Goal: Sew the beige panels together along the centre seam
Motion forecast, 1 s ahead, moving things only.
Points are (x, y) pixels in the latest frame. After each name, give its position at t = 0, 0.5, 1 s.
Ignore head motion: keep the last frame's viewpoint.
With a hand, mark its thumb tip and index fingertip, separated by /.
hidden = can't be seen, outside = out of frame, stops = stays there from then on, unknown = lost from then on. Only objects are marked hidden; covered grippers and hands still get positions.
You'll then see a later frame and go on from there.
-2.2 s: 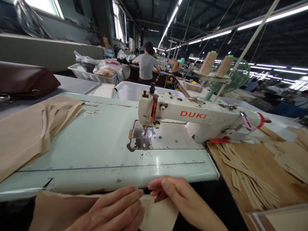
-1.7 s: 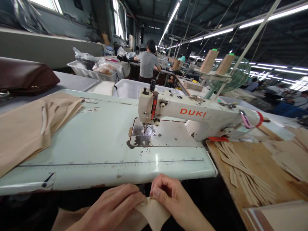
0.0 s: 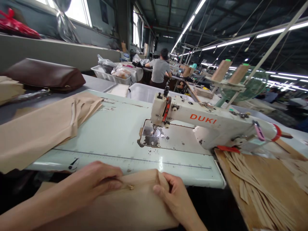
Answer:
beige panel with inset zipper: (128, 207) (116, 187) (114, 187)
left hand: (122, 183)/(117, 191) (120, 152)/(117, 159) (118, 150)/(117, 157)
right hand: (154, 186)/(157, 190) (156, 170)/(142, 169) (158, 170)/(141, 172)

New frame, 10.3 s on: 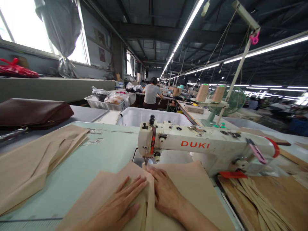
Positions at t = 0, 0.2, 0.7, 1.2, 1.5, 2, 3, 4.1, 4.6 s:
beige rectangular panel with zipper edge: (189, 192) (186, 197) (184, 207) (182, 210) (182, 210) (183, 208) (178, 180) (188, 210) (185, 207)
beige panel with narrow slot: (111, 202) (113, 205) (114, 216) (110, 221) (108, 221) (112, 216) (119, 186) (109, 230) outside
left hand: (138, 203)/(147, 180) (142, 198)/(150, 178) (143, 176)/(142, 179) (140, 196)/(146, 180) (137, 199)/(145, 184) (138, 202)/(146, 185) (139, 189)/(148, 170) outside outside/(137, 218)
right hand: (149, 191)/(143, 175) (149, 201)/(143, 178) (151, 206)/(144, 182) (152, 202)/(143, 182) (152, 202)/(145, 182) (152, 199)/(146, 185) (154, 175)/(145, 166) outside outside

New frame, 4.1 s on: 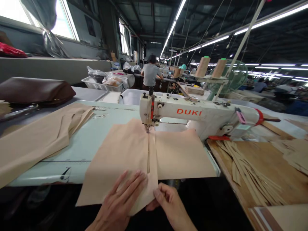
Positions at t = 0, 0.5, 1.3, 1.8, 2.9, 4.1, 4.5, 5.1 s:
beige rectangular panel with zipper edge: (179, 154) (177, 154) (178, 153) (178, 153) (176, 143) hidden (177, 135) (175, 131)
beige panel with narrow slot: (123, 164) (113, 155) (118, 158) (118, 162) (125, 146) (124, 141) (125, 138) (128, 130)
left hand: (125, 197)/(149, 179) (134, 159)/(141, 153) (125, 186)/(146, 173) (125, 194)/(148, 179) unknown
right hand: (154, 187)/(149, 197) (147, 174)/(142, 171) (151, 179)/(144, 181) (153, 182)/(147, 185) (152, 148)/(143, 142) unknown

